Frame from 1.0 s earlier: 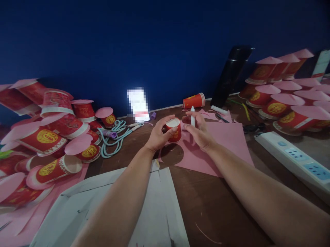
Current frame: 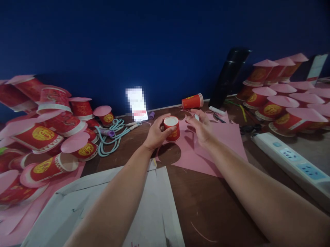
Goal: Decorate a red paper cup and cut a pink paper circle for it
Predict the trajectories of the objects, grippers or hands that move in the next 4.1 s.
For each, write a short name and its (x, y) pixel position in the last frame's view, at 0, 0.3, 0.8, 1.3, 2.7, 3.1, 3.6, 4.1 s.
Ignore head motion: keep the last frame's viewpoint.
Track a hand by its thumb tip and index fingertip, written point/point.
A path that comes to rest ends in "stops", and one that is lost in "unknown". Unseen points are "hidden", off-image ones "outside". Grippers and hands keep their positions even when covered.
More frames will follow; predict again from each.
white marker pen: (196, 117) (195, 122) (194, 123) (194, 123) (173, 146) (180, 146) (188, 139) (195, 132)
right hand: (187, 118)/(191, 110) (188, 123)/(189, 116) (188, 123)/(187, 117) (187, 123)/(187, 115) (169, 147)/(166, 144) (175, 146)/(171, 144) (180, 140)/(178, 140) (185, 134)/(188, 139)

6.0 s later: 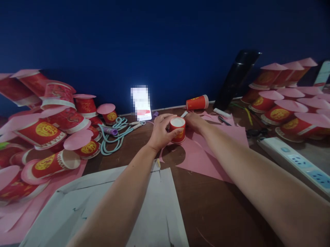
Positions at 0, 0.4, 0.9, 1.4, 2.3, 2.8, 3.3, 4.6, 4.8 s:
red paper cup with gold emblem: (178, 130) (179, 128) (179, 128) (181, 129) (182, 129) (180, 129) (180, 129) (155, 120) (156, 121)
white marker pen: hidden (175, 113) (182, 108) (191, 102) (185, 147) (182, 147) (184, 148) (207, 130) (209, 129)
left hand: (182, 130)/(178, 117) (182, 129)/(178, 117) (182, 129)/(177, 117) (181, 129)/(177, 117) (182, 129)/(178, 117) (182, 130)/(178, 117) (182, 130)/(178, 117) (157, 118)/(145, 107) (159, 117)/(145, 105)

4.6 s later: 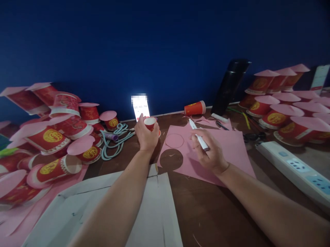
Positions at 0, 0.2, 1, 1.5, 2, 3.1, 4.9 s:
white marker pen: (199, 135) (200, 134) (194, 136) (178, 171) (174, 169) stops
pink paper sheet: (210, 152) (210, 152) (210, 152) (214, 157) (212, 147) (192, 128) (178, 133)
black-handled scissors: (223, 126) (223, 126) (223, 126) (223, 126) (223, 126) (223, 126) (202, 137)
left hand: (155, 123)/(144, 113) (156, 122)/(143, 111) (164, 152)/(165, 154) (163, 150)/(165, 150) (165, 143)/(165, 142) (150, 130)/(173, 126) (157, 132)/(159, 128)
right hand: (193, 140)/(190, 133) (195, 139)/(192, 130) (191, 138)/(187, 132) (176, 177)/(178, 175) (181, 153)/(186, 132) (197, 151)/(183, 148) (206, 145)/(199, 133)

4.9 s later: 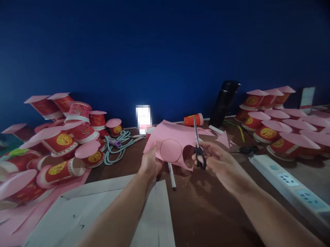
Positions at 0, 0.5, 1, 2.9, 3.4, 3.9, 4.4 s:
pink paper sheet: (176, 142) (168, 141) (170, 140) (171, 142) stops
black-handled scissors: (199, 148) (202, 167) (188, 158) stops
left hand: (158, 140)/(160, 136) (155, 139)/(156, 136) (158, 145)/(159, 142) (161, 143)/(162, 143) (164, 147)/(163, 144) unknown
right hand: (200, 154)/(196, 143) (201, 171)/(195, 167) (187, 160)/(184, 161) (183, 164)/(182, 161) (183, 164)/(182, 163) stops

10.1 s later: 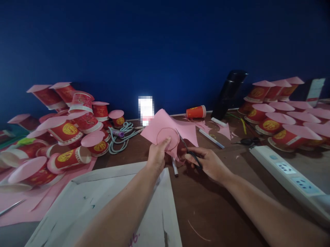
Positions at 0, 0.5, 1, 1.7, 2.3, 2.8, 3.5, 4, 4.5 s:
pink paper sheet: (170, 132) (171, 129) (172, 128) (170, 130) (170, 130) (172, 125) (180, 119) stops
left hand: (171, 136)/(168, 135) (173, 137)/(171, 136) (172, 137)/(170, 135) (173, 137)/(168, 133) (174, 137)/(172, 135) (174, 135)/(172, 129) stops
right hand: (185, 155)/(182, 151) (187, 153)/(182, 150) (188, 153)/(183, 149) (189, 154)/(183, 150) (192, 156)/(181, 153) (196, 157)/(184, 148) (191, 154)/(185, 152) (192, 155)/(186, 153) (192, 155)/(189, 156)

